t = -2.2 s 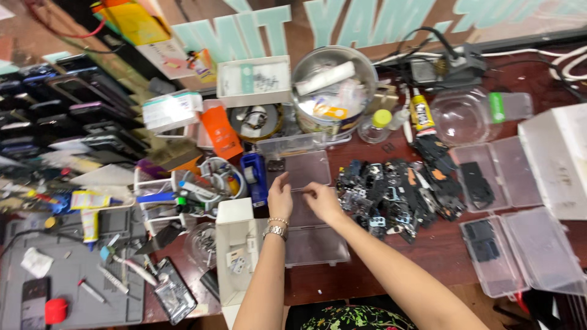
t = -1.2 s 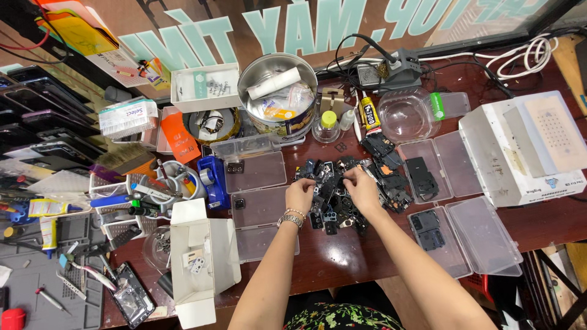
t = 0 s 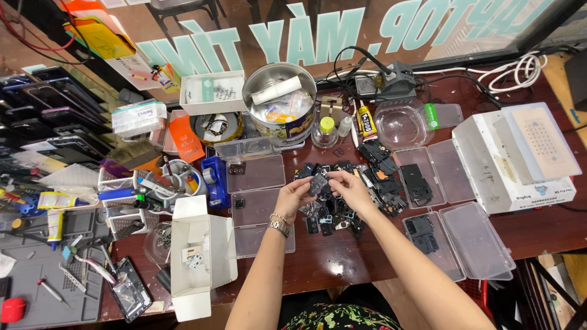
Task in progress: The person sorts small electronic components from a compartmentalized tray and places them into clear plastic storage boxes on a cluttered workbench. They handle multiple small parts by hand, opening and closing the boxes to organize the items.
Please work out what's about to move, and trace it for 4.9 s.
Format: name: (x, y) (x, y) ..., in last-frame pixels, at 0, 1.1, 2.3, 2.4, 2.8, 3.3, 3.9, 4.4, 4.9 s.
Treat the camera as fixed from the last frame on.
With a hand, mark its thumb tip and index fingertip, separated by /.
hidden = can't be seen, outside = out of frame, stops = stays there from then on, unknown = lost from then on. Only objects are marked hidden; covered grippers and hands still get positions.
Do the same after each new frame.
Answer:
black rectangular camera cover plate: (317, 183) (249, 173) (239, 181) stops
small clear bag of camera parts: hidden hidden (302, 203) (302, 203) (308, 199) (317, 194) (318, 186) stops
left hand: (307, 185)/(312, 180) (246, 190)/(239, 183) (274, 175)/(267, 170) (292, 180)/(294, 178) (310, 211)/(307, 198) (311, 197)/(312, 192) (309, 192)/(311, 189) stops
right hand: (330, 181)/(326, 176) (258, 171)/(258, 170) (311, 167)/(309, 165) (320, 172)/(318, 170) (339, 187)/(336, 185) (328, 196)/(324, 185) (333, 183)/(328, 177) (332, 188)/(328, 178) (328, 189)/(328, 181)

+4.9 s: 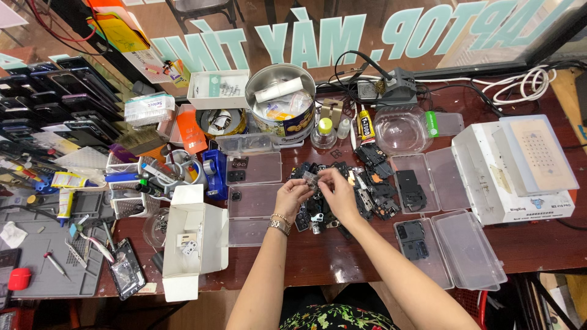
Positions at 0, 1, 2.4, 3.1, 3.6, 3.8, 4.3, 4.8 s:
small clear bag of camera parts: (311, 180) (311, 183) hidden (244, 206) stops
small black camera lens piece: hidden hidden hidden hidden (297, 188) (296, 191) (250, 195) (237, 200)
left hand: (306, 186)/(305, 182) (302, 184)/(305, 177) (237, 210)/(241, 204) (279, 192)/(279, 188) (295, 195)/(294, 189) (295, 195)/(294, 193) (252, 211)/(249, 210) (232, 202)/(232, 195)
right hand: (319, 185)/(319, 177) (320, 183)/(317, 182) (241, 202)/(242, 196) (298, 193)/(296, 185) (302, 192)/(303, 190) (301, 194)/(299, 190) (257, 196)/(256, 190) (243, 199)/(243, 195)

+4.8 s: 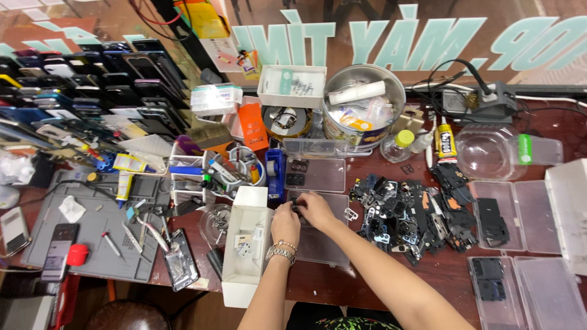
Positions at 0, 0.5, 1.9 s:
silver camera lens frame: (350, 215) (349, 214) (304, 203)
left hand: (291, 210)/(291, 201) (339, 208)/(342, 206) (322, 228)/(320, 212)
right hand: (301, 207)/(301, 202) (352, 220)/(357, 211) (312, 204)/(311, 197)

